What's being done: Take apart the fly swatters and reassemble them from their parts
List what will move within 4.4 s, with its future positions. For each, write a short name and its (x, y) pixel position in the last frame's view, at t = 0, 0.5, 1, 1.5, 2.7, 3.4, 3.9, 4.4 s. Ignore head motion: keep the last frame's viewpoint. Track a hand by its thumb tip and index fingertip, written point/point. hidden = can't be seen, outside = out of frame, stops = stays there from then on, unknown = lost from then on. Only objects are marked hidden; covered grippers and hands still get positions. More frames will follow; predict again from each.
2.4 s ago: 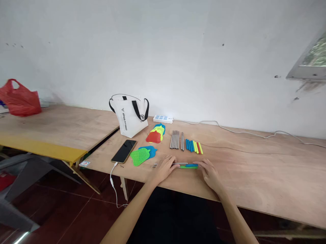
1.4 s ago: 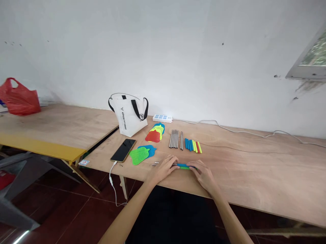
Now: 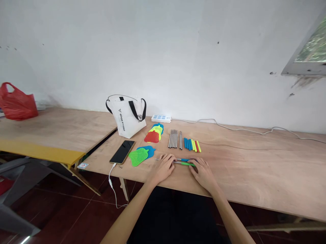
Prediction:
green fly swatter head: (138, 157) (138, 157) (138, 157) (138, 157) (142, 154) (145, 156) (158, 149) (163, 151)
metal rod with green handle: (178, 163) (179, 162) (179, 162) (179, 162) (182, 169) (187, 168) (192, 167) (195, 166)
metal rod with blue handle: (178, 159) (179, 159) (179, 159) (179, 159) (179, 159) (180, 164) (180, 166) (180, 167)
left hand: (172, 164)/(177, 162) (172, 164)/(177, 163) (172, 163)/(178, 162) (170, 164)/(177, 163) (143, 157)/(138, 147) (146, 159)/(141, 148) (159, 144)/(158, 142) (162, 145)/(162, 144)
right hand: (191, 166)/(187, 164) (192, 166)/(187, 164) (192, 166)/(187, 164) (193, 167)/(187, 164) (188, 168)/(186, 167) (183, 168)/(182, 171) (187, 166)/(182, 162) (190, 163)/(186, 160)

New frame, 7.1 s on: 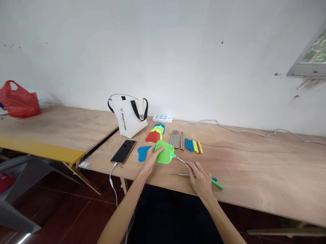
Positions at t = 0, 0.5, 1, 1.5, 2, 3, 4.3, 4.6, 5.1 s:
green fly swatter head: (165, 152) (166, 153) (171, 157) (171, 158) (163, 155) (164, 160) stops
blue fly swatter head: (144, 153) (144, 153) (144, 153) (144, 153) (144, 153) (144, 153) (146, 155) (144, 154) (156, 145)
metal rod with green handle: (198, 171) (200, 173) (201, 176) (202, 178) (192, 170) (194, 165) (211, 169) stops
metal rod with blue handle: (190, 176) (190, 176) (190, 176) (190, 176) (190, 185) (191, 176) (192, 176) (192, 176) (199, 169)
left hand: (165, 147)/(164, 145) (166, 148)/(165, 146) (173, 153)/(173, 151) (174, 154)/(173, 152) (164, 149)/(163, 148) (180, 175)/(180, 176) (149, 161)/(141, 146) (143, 153)/(139, 145) (157, 143)/(155, 143)
right hand: (189, 166)/(186, 163) (187, 167)/(186, 165) (189, 168)/(187, 169) (187, 168)/(186, 169) (186, 167)/(185, 167) (198, 168)/(186, 160) (182, 173)/(179, 173) (183, 171)/(180, 173) (192, 166)/(185, 159)

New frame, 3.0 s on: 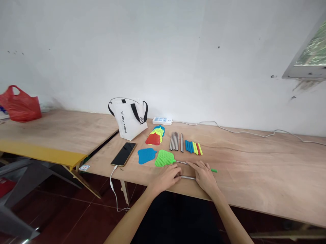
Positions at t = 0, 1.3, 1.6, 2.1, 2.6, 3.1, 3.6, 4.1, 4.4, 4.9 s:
blue fly swatter head: (147, 155) (147, 157) (144, 156) (156, 147) (166, 153) (173, 156) (173, 157) (173, 158) (175, 158) (178, 159)
metal rod with green handle: (194, 166) (210, 170) stops
metal rod with blue handle: (191, 178) (192, 178) (192, 177) (199, 171) (204, 172) (204, 173) (204, 174) (204, 174) stops
left hand: (180, 177)/(181, 178) (149, 163)/(141, 148) (144, 156)/(139, 147) (157, 145)/(155, 145) (165, 148)/(164, 146) (172, 152)/(170, 150) (173, 153)/(171, 150) (173, 153)/(171, 152) (175, 153)/(172, 154) (177, 158)/(176, 155)
right hand: (199, 170)/(186, 162) (182, 174)/(179, 175) (183, 173)/(181, 175) (192, 168)/(185, 161) (193, 167)/(186, 160) (193, 169)/(184, 163) (192, 170)/(184, 164) (192, 169)/(185, 164) (194, 168)/(188, 163) (194, 170)/(188, 169)

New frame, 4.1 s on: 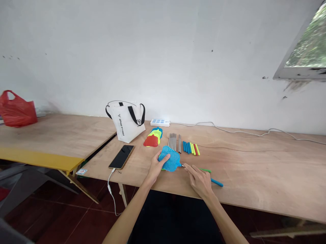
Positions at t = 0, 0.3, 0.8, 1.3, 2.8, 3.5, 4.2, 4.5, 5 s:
blue fly swatter head: (170, 159) (172, 159) (175, 160) (168, 160) (159, 165) (161, 162) stops
metal rod with blue handle: (201, 175) (203, 174) (204, 175) (199, 173) (190, 169) (187, 164) stops
left hand: (170, 155)/(168, 154) (172, 155)/(169, 155) (175, 159)/(173, 157) (170, 157)/(168, 158) (159, 160)/(157, 156) (158, 158)/(160, 154) stops
right hand: (190, 170)/(182, 165) (192, 169)/(185, 164) (191, 171)/(185, 170) (185, 169)/(182, 168) (201, 170)/(203, 172) (198, 166)/(198, 162) stops

